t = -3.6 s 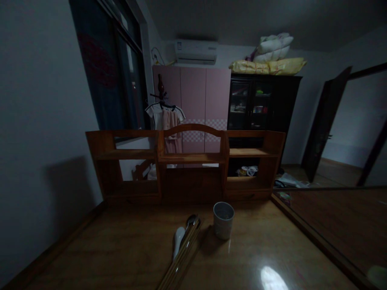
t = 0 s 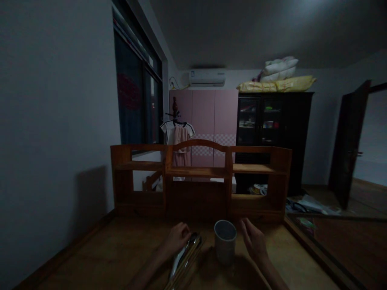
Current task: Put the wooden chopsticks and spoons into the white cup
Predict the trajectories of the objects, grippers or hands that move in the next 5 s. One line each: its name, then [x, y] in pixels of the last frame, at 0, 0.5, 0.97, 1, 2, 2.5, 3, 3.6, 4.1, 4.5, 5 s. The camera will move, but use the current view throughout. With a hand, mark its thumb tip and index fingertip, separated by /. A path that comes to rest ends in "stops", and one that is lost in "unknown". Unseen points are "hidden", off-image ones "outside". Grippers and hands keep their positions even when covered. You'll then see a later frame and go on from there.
bunch of wooden chopsticks: [184, 263] [184, 263] [184, 263] [184, 263] [184, 263] [184, 263] [184, 263] [184, 263] [184, 263] [187, 261] [187, 237]
left hand: [190, 232]/[189, 235] [192, 235]/[190, 238] [194, 244]/[193, 241] [194, 244]/[193, 242] [195, 257]/[197, 250] [199, 272]/[198, 255] [197, 266]/[200, 251] [200, 271]/[200, 256] [200, 270]/[198, 261] [199, 259]/[196, 258] [189, 221]/[193, 226]
right hand: [243, 223]/[240, 226] [240, 224]/[233, 223] [239, 224]/[230, 228] [238, 225]/[230, 228] [238, 226]/[232, 233] [238, 226]/[232, 235] [238, 226]/[231, 233] [238, 226]/[231, 234] [238, 226]/[233, 236] [239, 225]/[232, 231] [247, 213]/[240, 212]

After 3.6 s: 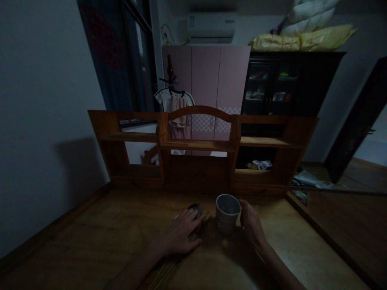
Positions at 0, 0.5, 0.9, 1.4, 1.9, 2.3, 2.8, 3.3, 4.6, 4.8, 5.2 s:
bunch of wooden chopsticks: [172, 259] [172, 259] [185, 245] [187, 219] [187, 226] [193, 218] [195, 214] [197, 212] [231, 198] [240, 200] [249, 204]
left hand: [201, 244]/[201, 230] [201, 243]/[198, 234] [199, 232]/[196, 231] [188, 197]/[192, 201] [189, 210]/[193, 209] [198, 218]/[203, 217] [201, 225]/[204, 225] [204, 226]/[205, 227] [156, 246]/[151, 249] [176, 242]/[178, 241] [183, 243]/[187, 242]
right hand: [246, 203]/[236, 210] [246, 202]/[237, 212] [247, 202]/[236, 207] [260, 190]/[250, 188] [188, 202]/[189, 198] [195, 198]/[198, 196] [196, 203]/[202, 198] [197, 204]/[206, 197] [241, 160]/[243, 164] [247, 159]/[249, 162] [253, 158]/[255, 162]

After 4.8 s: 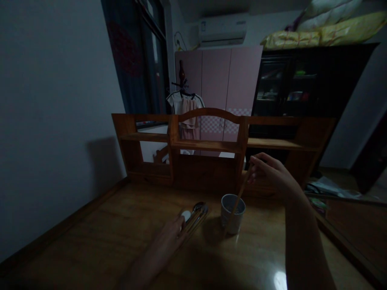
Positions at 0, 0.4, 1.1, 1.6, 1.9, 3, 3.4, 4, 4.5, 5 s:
bunch of wooden chopsticks: [239, 196] [246, 198] [245, 199] [229, 208] [210, 219] [207, 225] [207, 227] [220, 212] [215, 216] [216, 216]
left hand: [182, 233]/[184, 232] [188, 236]/[192, 235] [192, 237]/[202, 235] [204, 222]/[204, 220] [205, 229]/[205, 225] [209, 231]/[212, 223] [208, 231]/[212, 226] [178, 239]/[188, 228] [178, 238]/[186, 231] [176, 239]/[185, 223]
right hand: [250, 159]/[253, 162] [256, 158]/[258, 162] [255, 159]/[257, 162] [234, 171]/[235, 176] [215, 195]/[216, 196] [209, 200]/[207, 198] [207, 203]/[208, 201] [227, 185]/[229, 189] [218, 187]/[222, 191] [218, 187]/[223, 191]

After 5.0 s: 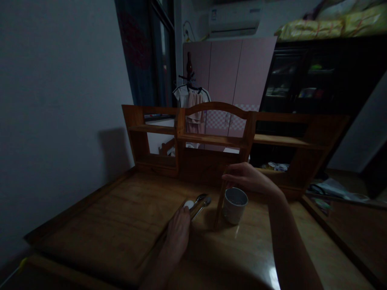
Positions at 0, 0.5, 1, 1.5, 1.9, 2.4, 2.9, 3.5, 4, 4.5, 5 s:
bunch of wooden chopsticks: [220, 203] [220, 203] [221, 203] [215, 202] [211, 200] [211, 197] [209, 196] [207, 198] stops
left hand: [181, 223]/[189, 210] [181, 222]/[188, 211] [188, 211]/[191, 206] [207, 204]/[206, 200] [212, 200]/[212, 196] [211, 201]/[211, 197] [212, 204]/[213, 199] [211, 210]/[212, 206] [212, 210]/[212, 207] [213, 216]/[213, 213] [213, 218]/[213, 214]
right hand: [223, 177]/[228, 181] [223, 178]/[228, 182] [224, 179]/[227, 182] [221, 183]/[221, 185] [217, 182]/[219, 186] [216, 183]/[219, 185] [212, 182]/[215, 183] [206, 184]/[211, 185] [205, 181]/[210, 183] [208, 180]/[211, 181] [206, 180]/[205, 178]

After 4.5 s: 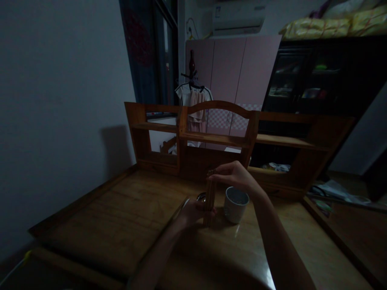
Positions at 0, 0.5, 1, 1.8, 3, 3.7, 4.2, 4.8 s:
bunch of wooden chopsticks: [210, 196] [210, 197] [216, 193] [187, 205] [268, 170] [274, 168] [257, 166] [254, 171]
left hand: [215, 214]/[214, 211] [214, 216]/[215, 212] [213, 219]/[212, 219] [175, 218]/[176, 228] [183, 225]/[185, 212] [257, 174]/[255, 165] [260, 178]/[258, 178] [257, 182]/[256, 181]
right hand: [210, 178]/[214, 180] [208, 179]/[207, 177] [229, 158]/[227, 159] [213, 166]/[212, 166] [315, 145]/[310, 145] [316, 142]/[312, 141] [276, 146]/[273, 141] [268, 148]/[265, 146]

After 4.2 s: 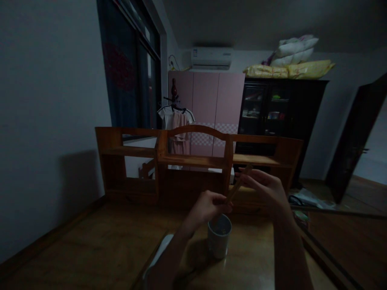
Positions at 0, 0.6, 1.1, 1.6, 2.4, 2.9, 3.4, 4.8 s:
bunch of wooden chopsticks: [233, 193] [226, 196] [217, 209] [215, 212] [216, 211] [221, 218] stops
wooden chopstick: [192, 271] [192, 271] [192, 271] [192, 271] [192, 271] [192, 271] hidden [210, 289]
left hand: [234, 209]/[234, 206] [233, 211]/[233, 208] [215, 239]/[220, 212] [216, 243]/[222, 225] [212, 238]/[219, 217] [199, 212]/[200, 204] unknown
right hand: [244, 176]/[242, 170] [237, 177]/[236, 175] [226, 187]/[227, 189] [217, 194]/[217, 196] [217, 196]/[217, 198] [224, 192]/[222, 195] [251, 181]/[248, 184] [200, 222]/[198, 220]

